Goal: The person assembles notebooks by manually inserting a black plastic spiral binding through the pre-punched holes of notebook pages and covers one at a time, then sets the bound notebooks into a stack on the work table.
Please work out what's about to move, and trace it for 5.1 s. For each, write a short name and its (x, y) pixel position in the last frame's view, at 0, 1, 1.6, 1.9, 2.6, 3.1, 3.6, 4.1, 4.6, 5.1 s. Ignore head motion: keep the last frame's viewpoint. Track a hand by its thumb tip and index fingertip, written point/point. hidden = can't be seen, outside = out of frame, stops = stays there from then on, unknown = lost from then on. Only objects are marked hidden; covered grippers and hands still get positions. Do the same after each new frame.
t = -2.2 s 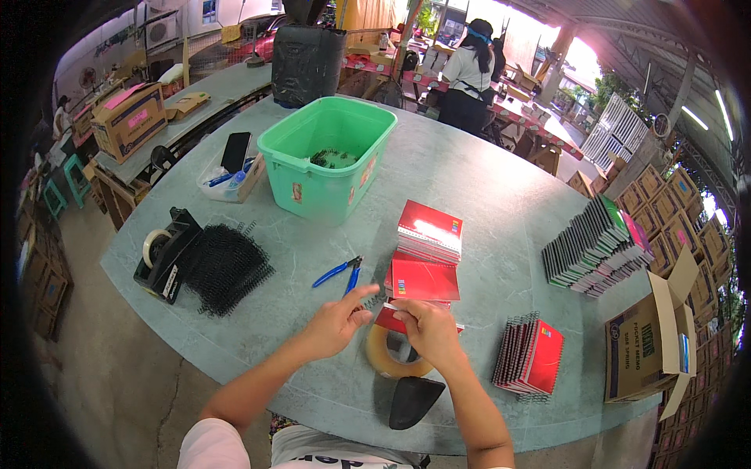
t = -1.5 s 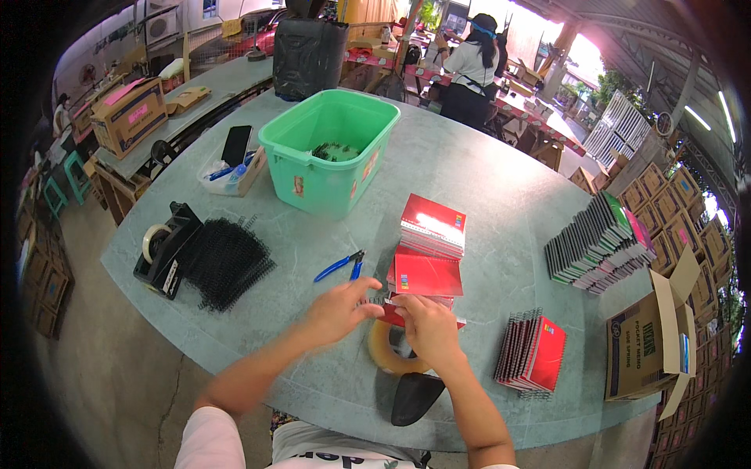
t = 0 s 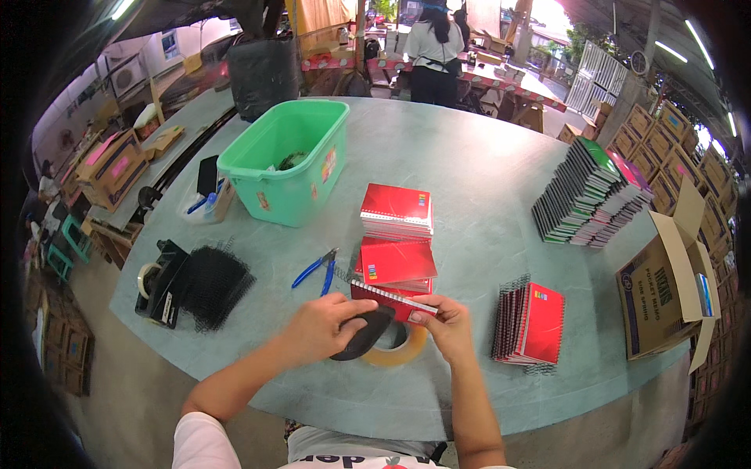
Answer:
red notebook: (394, 303) (418, 317) (409, 314) (407, 315) (404, 319) (410, 311) (414, 312) (414, 315) (412, 313) (410, 306)
black spiral coil: (354, 281) hidden (366, 303) (358, 305) (386, 312) (400, 306) (390, 301) (391, 302) (399, 301) (396, 298)
black rubber pad: (365, 333) (395, 324) (398, 406) stops
left hand: (355, 326)/(368, 307) (390, 318)/(401, 292) (405, 326)/(407, 309) (406, 324)/(406, 307) (403, 321)/(406, 302) (400, 319)/(406, 303) (411, 312)/(413, 298) (414, 312)/(409, 301) (403, 317)/(403, 300) (419, 309)/(410, 292)
right hand: (413, 313)/(412, 300) (412, 320)/(410, 305) (411, 316)/(409, 304) (410, 318)/(408, 305) (405, 323)/(404, 309) (415, 314)/(417, 297) (428, 306)/(415, 304) (426, 308)/(417, 304) (421, 312)/(420, 297) (418, 311)/(416, 301)

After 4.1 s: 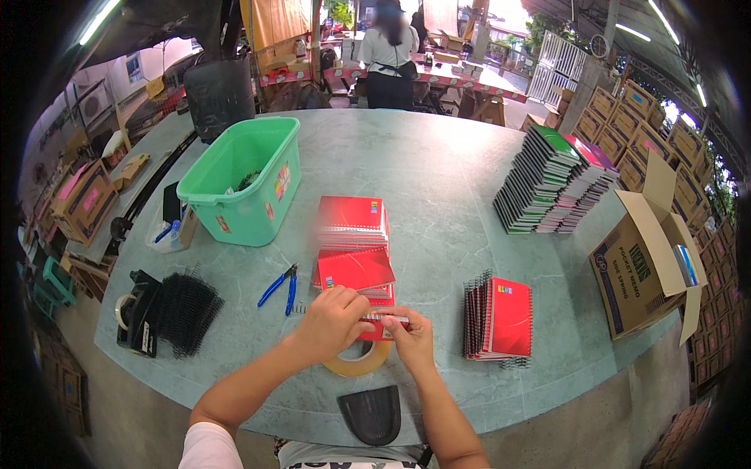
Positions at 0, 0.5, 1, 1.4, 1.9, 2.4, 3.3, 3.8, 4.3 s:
red notebook: (374, 325) (371, 323) (369, 316) (355, 311) (355, 320) (411, 316) (512, 320) stops
red notebook: (356, 270) (356, 270) (356, 270) (356, 270) (356, 270) (356, 270) (410, 320) (367, 316) (360, 315)
black spiral coil: (350, 314) (356, 312) (354, 309) (343, 302) (342, 315) (407, 314) (493, 318) stops
left hand: (372, 322)/(365, 311) (363, 328)/(360, 311) (376, 319)/(365, 303) (396, 326)/(396, 310) (393, 327)/(393, 320) (403, 326)/(402, 306) (377, 336)/(378, 327) (230, 319)/(221, 315) (255, 308)/(250, 296)
right hand: (385, 316)/(377, 313) (380, 322)/(377, 307) (379, 320)/(376, 311) (384, 320)/(382, 310) (386, 323)/(383, 313) (439, 332)/(435, 313) (421, 322)/(424, 306) (364, 324)/(368, 316) (349, 312)/(350, 301)

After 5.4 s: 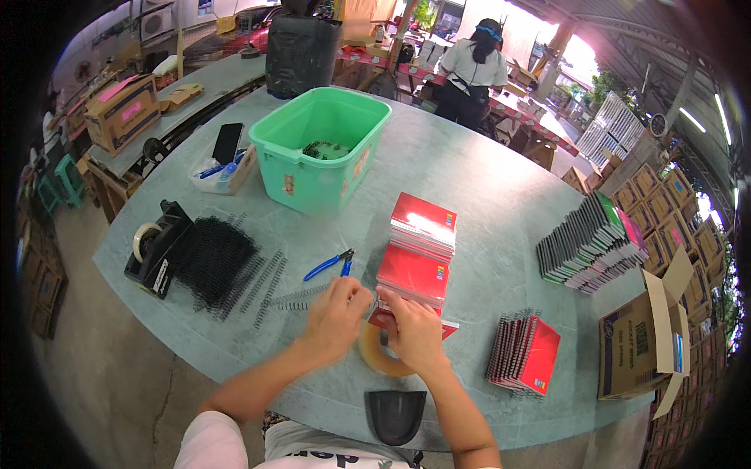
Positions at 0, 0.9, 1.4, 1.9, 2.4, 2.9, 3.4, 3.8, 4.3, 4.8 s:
red notebook: (405, 321) (406, 319) (409, 317) (411, 326) (422, 334) (404, 331) (415, 331) (394, 324) (398, 322) (423, 329)
black spiral coil: (323, 305) (352, 274) (361, 289) (374, 305) (386, 315) (398, 324) (397, 317) (388, 315) (390, 313) (426, 325)
black rubber pad: (395, 415) (406, 420) (370, 316) (399, 320) (439, 325) (393, 408) stops
left hand: (371, 308)/(368, 297) (407, 418)/(409, 390) (351, 306)/(355, 287) (377, 307)/(392, 282) (413, 314)/(428, 289) (401, 378)/(403, 355) (425, 339)/(430, 323) (435, 349)/(440, 337) (436, 348)/(439, 337) (423, 339)/(431, 324)
right hand: (382, 317)/(384, 301) (382, 312)/(381, 295) (418, 329)/(419, 312) (417, 333)/(418, 319) (415, 339)/(413, 321) (425, 338)/(424, 321) (419, 340)/(417, 328) (424, 344)/(423, 328) (423, 342)/(421, 328) (436, 336)/(442, 320)

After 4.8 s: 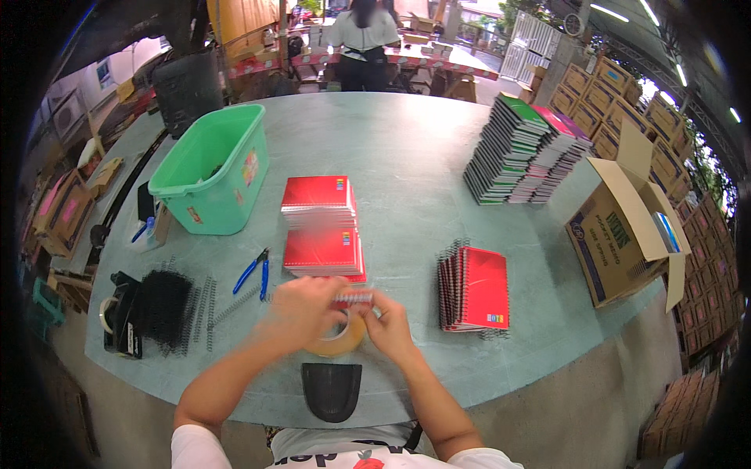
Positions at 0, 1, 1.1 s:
red notebook: (346, 301) (498, 289) (490, 290)
black spiral coil: (343, 297) (494, 289) (479, 291)
left hand: (341, 312)/(342, 295) (373, 323)/(384, 311) (371, 323)/(382, 310)
right hand: (362, 304)/(362, 286) (505, 272)/(513, 263) (502, 271)/(511, 263)

